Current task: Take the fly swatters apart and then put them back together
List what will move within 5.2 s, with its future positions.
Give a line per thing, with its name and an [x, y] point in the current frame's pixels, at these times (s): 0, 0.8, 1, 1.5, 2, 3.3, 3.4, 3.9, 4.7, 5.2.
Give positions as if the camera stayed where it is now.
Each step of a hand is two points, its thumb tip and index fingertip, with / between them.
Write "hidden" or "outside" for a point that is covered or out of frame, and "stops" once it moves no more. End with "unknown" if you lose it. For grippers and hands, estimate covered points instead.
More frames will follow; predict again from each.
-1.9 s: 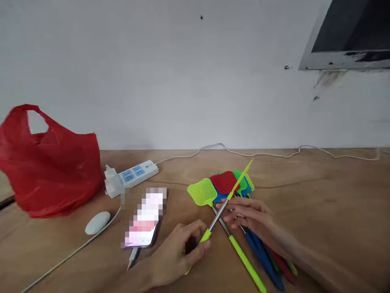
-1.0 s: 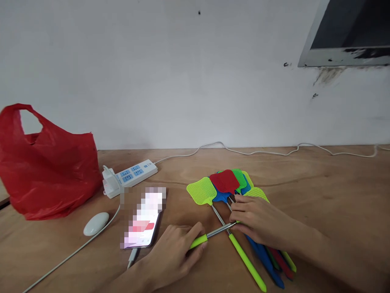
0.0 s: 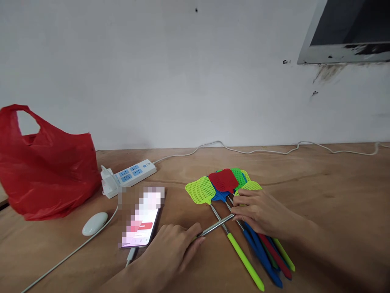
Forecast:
lime green fly swatter head: [249, 191] [257, 194] [257, 203] [261, 200] [253, 212] [221, 183] [218, 185] [228, 184] [249, 185] [273, 191]
telescopic metal rod: [217, 225] [218, 225] [218, 224] [219, 230] [220, 228] [199, 211] [198, 211] [204, 216] [216, 216] [230, 217]
lime green handle grip: hidden [185, 242] [183, 240] [185, 244] [195, 240] [187, 227] [187, 226] [189, 234] [201, 233] [211, 232]
left hand: [202, 238]/[196, 244] [188, 247]/[185, 254] [188, 243]/[185, 252] [190, 247]/[185, 257] [199, 244]/[195, 250] [194, 220]/[190, 231] [193, 220]/[188, 232] [200, 228]/[196, 240] [211, 230]/[208, 247] [214, 236]/[208, 249]
right hand: [235, 212]/[239, 220] [243, 211]/[242, 215] [246, 213]/[243, 212] unknown

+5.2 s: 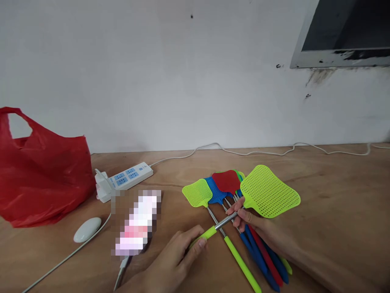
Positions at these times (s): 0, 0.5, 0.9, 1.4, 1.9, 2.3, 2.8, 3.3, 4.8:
lime green fly swatter head: [269, 192] [291, 172] [231, 173] [209, 197] [205, 205] [203, 209] [199, 207] [199, 211] [183, 198]
telescopic metal rod: [227, 220] [242, 199] [269, 235] [254, 228] [249, 227] [246, 226] [235, 227] [249, 215] [277, 248]
lime green handle grip: [206, 235] [194, 240] [183, 223] [182, 228] [174, 244] stops
left hand: [211, 240]/[204, 253] [201, 230]/[188, 255] [181, 225]/[184, 219] [183, 218]/[184, 223] [176, 212]/[189, 217] [192, 219]/[187, 207] [185, 215]/[181, 208] [188, 209]/[191, 202] [176, 206]/[176, 195]
right hand: [236, 207]/[233, 211] [260, 183]/[262, 185] [241, 195]/[237, 209] [235, 213]/[244, 232] [234, 220]/[253, 238] [231, 225]/[245, 239] [228, 225]/[237, 239] [237, 209]/[232, 209] [236, 203]/[231, 218]

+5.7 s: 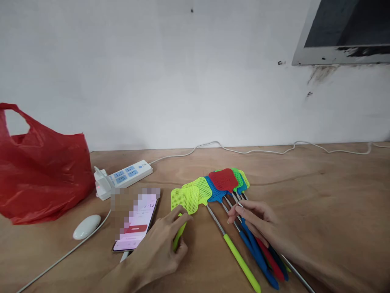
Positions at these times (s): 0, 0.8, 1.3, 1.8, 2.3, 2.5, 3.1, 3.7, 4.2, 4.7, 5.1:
lime green fly swatter head: [185, 199] [185, 201] [182, 198] [173, 199] stops
telescopic metal rod: [274, 247] [274, 246] [273, 245] [270, 241] [221, 224] [210, 213] [200, 238] [184, 244] stops
lime green handle grip: [179, 234] [164, 223] [155, 218] [153, 221] [150, 225] stops
lime green fly swatter head: [201, 190] [201, 190] [201, 190] [201, 190] [201, 190] [201, 190] [201, 190] [198, 192] [203, 191] [203, 194] [208, 167]
telescopic metal rod: [216, 220] [216, 220] [216, 220] [216, 220] [216, 220] [216, 220] [216, 220] [217, 221] [221, 218] [223, 220] [226, 199]
lime green handle grip: [242, 262] [242, 262] [242, 262] [242, 262] [242, 262] [242, 262] [242, 262] [247, 268] [254, 270] [261, 272] [263, 255]
left hand: [176, 242]/[192, 227] [183, 216]/[181, 198] [194, 230]/[192, 210] [187, 223]/[184, 210] [187, 223]/[188, 211] [189, 227]/[193, 231] [200, 256]/[212, 231] [196, 237]/[194, 242] [189, 226]/[189, 237] [191, 228]/[189, 237] [191, 230]/[190, 238]
right hand: [234, 204]/[230, 219] [233, 205]/[230, 221] [233, 205]/[229, 220] [242, 196]/[234, 214] [233, 212]/[221, 193] [234, 217]/[224, 189] [233, 213]/[226, 216] [227, 245]/[223, 247] [230, 243]/[232, 245] [239, 244]/[232, 243] [236, 216]/[234, 215]

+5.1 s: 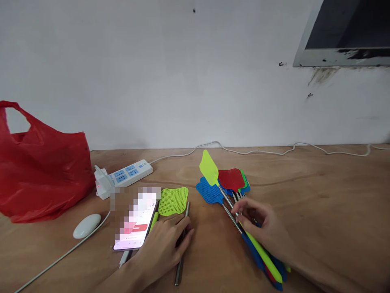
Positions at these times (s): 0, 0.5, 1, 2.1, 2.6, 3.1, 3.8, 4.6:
lime green fly swatter head: [209, 168] [235, 165] [257, 176] [247, 197] [259, 207] [256, 208] [257, 208] [263, 205]
telescopic metal rod: [227, 199] [239, 204] [233, 211] [211, 221] [215, 232] [217, 230] [215, 237] [214, 234]
lime green handle grip: [263, 256] [247, 260] [207, 249] [185, 238] [191, 246] hidden hidden hidden
left hand: [191, 230]/[190, 238] [191, 229]/[189, 238] [198, 239]/[198, 244] [196, 234]/[196, 238] [200, 247]/[200, 246] [191, 241]/[196, 238] [200, 242]/[192, 255] [193, 243]/[186, 256]
right hand: [237, 217]/[235, 215] [237, 202]/[233, 204] [242, 197]/[236, 201] [236, 219]/[222, 211] [229, 225]/[223, 223] [228, 224]/[228, 231] [231, 229]/[236, 243] [230, 226]/[238, 235]

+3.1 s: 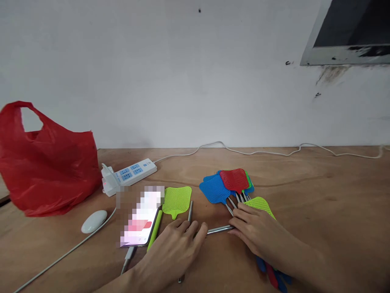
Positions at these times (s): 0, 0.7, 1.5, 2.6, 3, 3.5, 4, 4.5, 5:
lime green fly swatter head: [260, 208] [261, 209] [266, 205] [269, 207] [263, 209] [262, 204] [260, 202] [255, 199] [265, 193]
telescopic metal rod: [219, 230] [218, 236] [216, 233] [207, 237] [208, 229] [205, 226] [208, 221] [210, 218] [221, 218]
lime green handle grip: hidden hidden hidden hidden [167, 245] [165, 242] [175, 234] [190, 228] [205, 230]
left hand: [193, 240]/[199, 237] [202, 241]/[194, 253] [196, 241]/[189, 254] [181, 250]/[173, 263] [170, 247]/[165, 259] [166, 245]/[165, 251] [180, 235]/[174, 244] [194, 228]/[189, 236] [205, 235]/[204, 243]
right hand: [231, 223]/[231, 231] [234, 229]/[239, 243] [233, 225]/[241, 235] [232, 228]/[237, 232] [254, 195]/[245, 192] [255, 190]/[249, 191] [253, 189]/[251, 188] [260, 175]/[250, 187] [231, 204]/[225, 209]

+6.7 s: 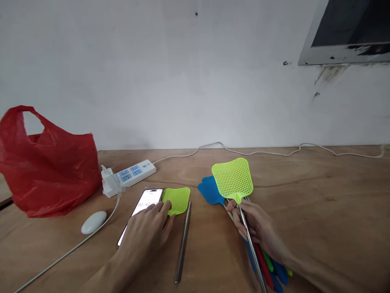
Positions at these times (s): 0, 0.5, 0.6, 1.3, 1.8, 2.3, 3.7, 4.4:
telescopic metal rod: [183, 243] [183, 243] [183, 243] [183, 243] [183, 243] [183, 243] [183, 243] [202, 250]
lime green fly swatter head: [232, 179] [203, 210] [202, 214] [197, 223] [187, 224] [191, 237] [184, 198] [182, 199]
telescopic metal rod: [252, 247] [270, 258] [270, 259] [241, 246] [272, 248] [269, 255] [270, 249] [270, 250]
left hand: [167, 213]/[167, 212] [181, 207]/[195, 188] [179, 209]/[199, 198] [189, 210]/[183, 225] [187, 202]/[180, 219] [187, 204]/[189, 203] [179, 221]/[189, 210] [181, 236]/[201, 218]
right hand: [236, 200]/[228, 211] [231, 221]/[247, 243] [230, 227]/[246, 249] [223, 241]/[240, 268] [230, 213]/[221, 220] [229, 231]/[214, 233] [229, 220]/[222, 219] [229, 218]/[222, 220]

